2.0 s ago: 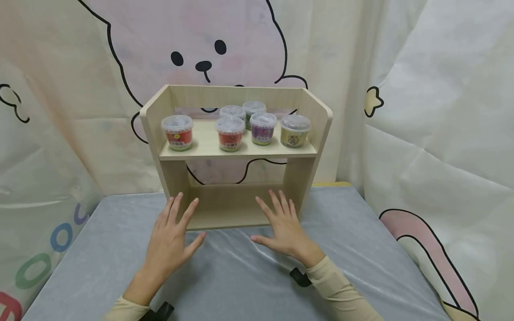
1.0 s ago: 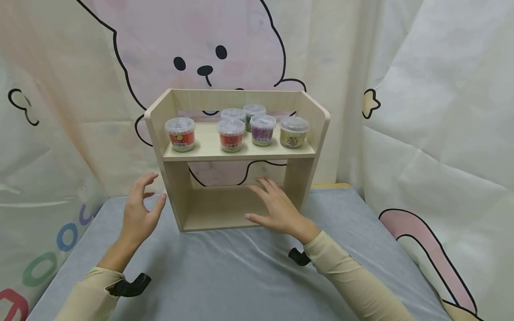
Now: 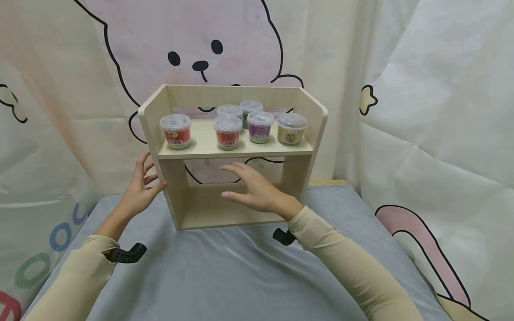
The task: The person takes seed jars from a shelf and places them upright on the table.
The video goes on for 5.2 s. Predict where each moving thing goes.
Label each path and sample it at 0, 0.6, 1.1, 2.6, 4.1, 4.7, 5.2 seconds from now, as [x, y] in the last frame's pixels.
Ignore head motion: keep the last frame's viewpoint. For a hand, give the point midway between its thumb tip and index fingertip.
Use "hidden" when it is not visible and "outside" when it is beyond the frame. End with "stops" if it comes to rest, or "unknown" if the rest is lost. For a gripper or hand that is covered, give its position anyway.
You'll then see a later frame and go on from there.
red-label seed jar: [176, 132] [176, 132] [176, 132] [181, 134] [198, 205] [189, 225] [183, 237]
right hand: [223, 182] [199, 164] [186, 133] [183, 126] [200, 202] [190, 225] [185, 235]

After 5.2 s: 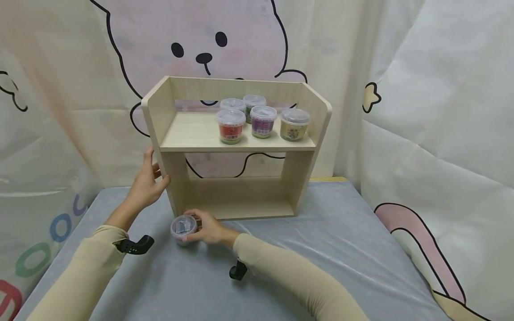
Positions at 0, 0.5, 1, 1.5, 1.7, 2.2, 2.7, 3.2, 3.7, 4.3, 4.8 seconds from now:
right hand: [186, 228] [186, 230] [200, 218] [216, 204] [222, 191] [242, 157] [249, 130] [245, 118] [241, 113] [236, 118] [234, 122]

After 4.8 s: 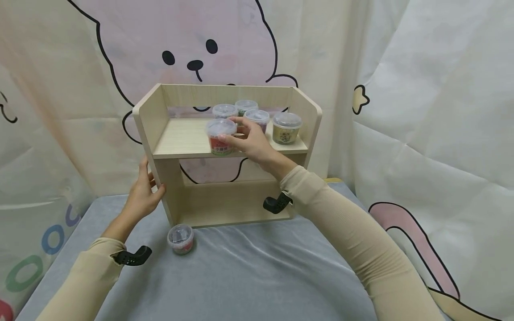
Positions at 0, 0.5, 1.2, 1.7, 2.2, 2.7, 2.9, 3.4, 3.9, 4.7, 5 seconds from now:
red-label seed jar: [221, 137] [218, 150] [214, 192] [208, 217] [206, 230] [207, 234] stops
right hand: [227, 127] [225, 140] [219, 188] [211, 215] [209, 228] [209, 233] [209, 234] [210, 235] [214, 230] [228, 203] [235, 184]

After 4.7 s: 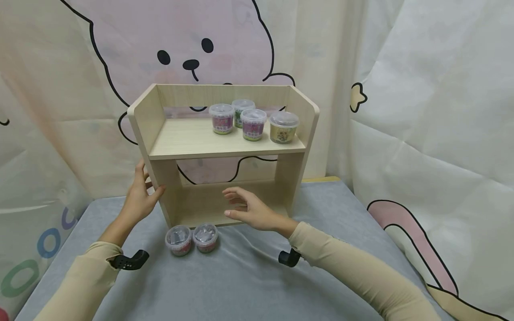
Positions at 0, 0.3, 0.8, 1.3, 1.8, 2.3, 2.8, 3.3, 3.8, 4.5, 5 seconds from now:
purple-label seed jar: [254, 125] [254, 125] [254, 125] [254, 125] [251, 125] [251, 126] [250, 126] [246, 127] [248, 133] [245, 158] [242, 180]
right hand: [226, 203] [233, 184] [252, 147] [263, 120] [261, 116] [258, 110] [255, 114] [252, 117] [254, 125] [252, 152] [248, 176]

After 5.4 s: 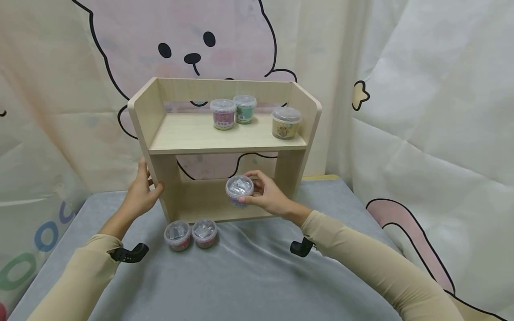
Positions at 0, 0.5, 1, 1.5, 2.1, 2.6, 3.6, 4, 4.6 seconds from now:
purple-label seed jar: [239, 191] [234, 211] [231, 226] [229, 229] stops
right hand: [245, 189] [238, 210] [235, 225] [233, 230] [234, 231] [237, 225] [243, 182] [258, 157] [291, 126]

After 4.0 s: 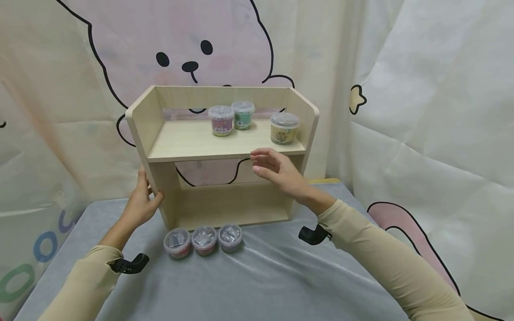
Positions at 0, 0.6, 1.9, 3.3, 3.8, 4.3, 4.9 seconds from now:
yellow-label seed jar: [284, 128] [284, 128] [277, 127] [271, 129] [271, 133] [271, 136] [269, 155]
right hand: [257, 162] [289, 131] [289, 113] [279, 119] [279, 122] [279, 127] [278, 145]

